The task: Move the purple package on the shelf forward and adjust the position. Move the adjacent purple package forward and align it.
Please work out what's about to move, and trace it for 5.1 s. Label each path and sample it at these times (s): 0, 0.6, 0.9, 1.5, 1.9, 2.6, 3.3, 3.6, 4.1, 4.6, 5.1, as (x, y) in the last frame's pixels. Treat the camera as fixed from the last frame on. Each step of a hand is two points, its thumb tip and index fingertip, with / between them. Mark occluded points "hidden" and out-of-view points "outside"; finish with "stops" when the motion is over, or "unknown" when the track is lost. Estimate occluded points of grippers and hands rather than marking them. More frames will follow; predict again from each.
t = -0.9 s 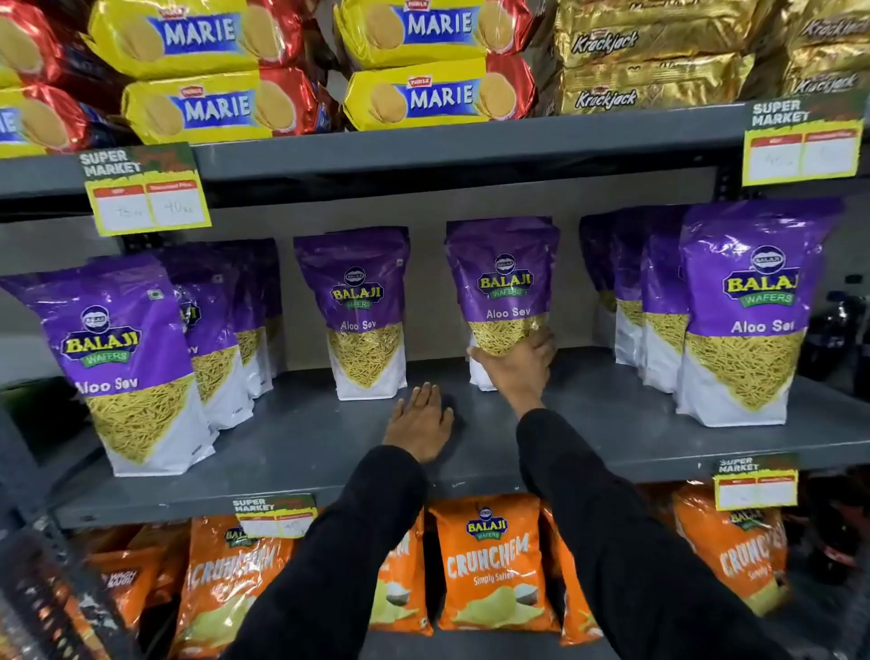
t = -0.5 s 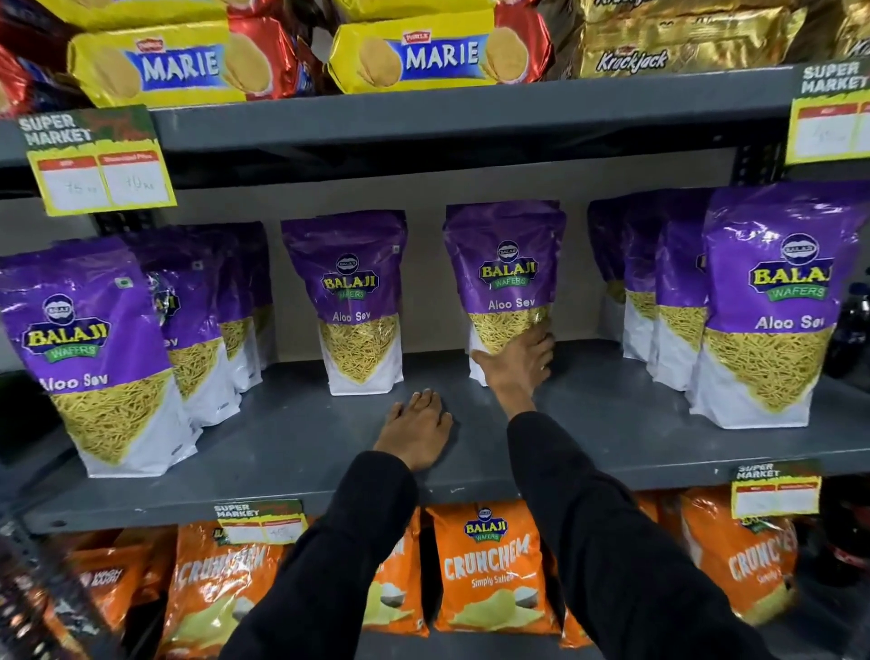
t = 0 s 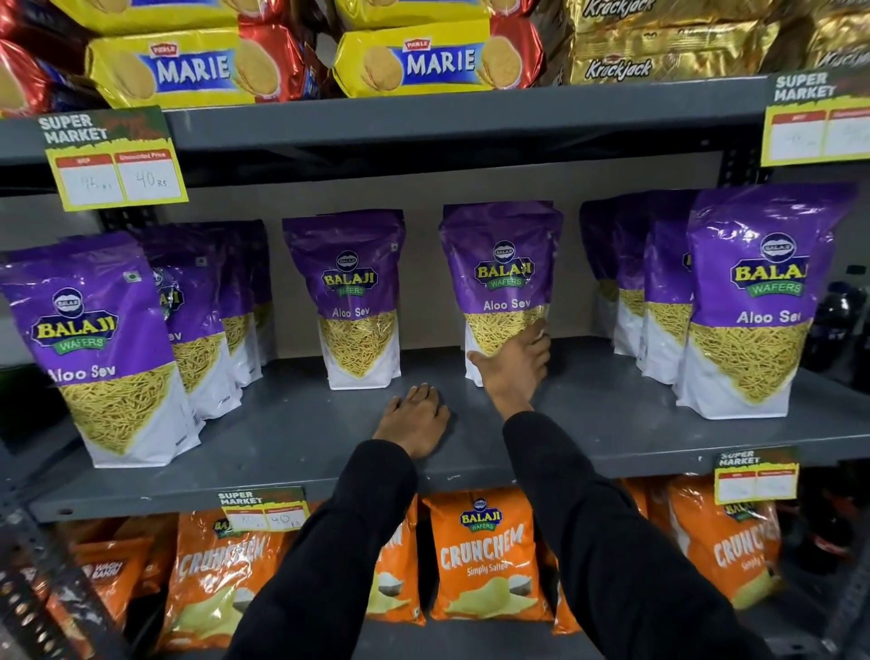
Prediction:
purple Balaji Aloo Sev pouch: (503, 295) (516, 310) (531, 316) stops
purple Balaji Aloo Sev pouch: (352, 301) (352, 301) (352, 301) (352, 301) (352, 301) (352, 301) (348, 298) (347, 300) (338, 318) (325, 342) (306, 347)
left hand: (442, 406)/(434, 390) (442, 408)/(434, 400) (442, 409)/(434, 403) (444, 408)/(435, 403) (444, 408)/(434, 402) (382, 409)/(373, 384) (287, 424)/(290, 405) (283, 424)/(288, 401) (284, 424)/(289, 402) (284, 427)/(289, 409) (285, 428)/(291, 411)
right hand: (468, 355)/(545, 326) (478, 382)/(568, 349) (490, 393)/(583, 360) (485, 394)/(583, 361) (480, 388)/(578, 359) (431, 413)/(464, 384) (309, 352)/(396, 322) (310, 355)/(394, 327) (292, 382)/(385, 349) (278, 421)/(385, 372) (263, 431)/(380, 379)

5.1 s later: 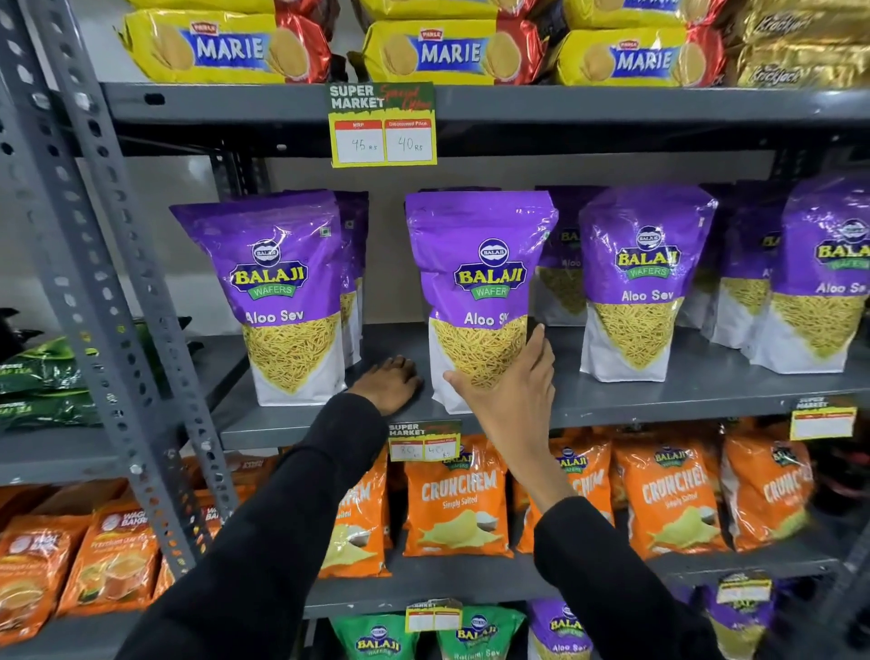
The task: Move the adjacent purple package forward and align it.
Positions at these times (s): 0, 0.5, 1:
right hand: (447, 368)/(539, 328) (442, 369)/(523, 334) (439, 359)/(518, 327)

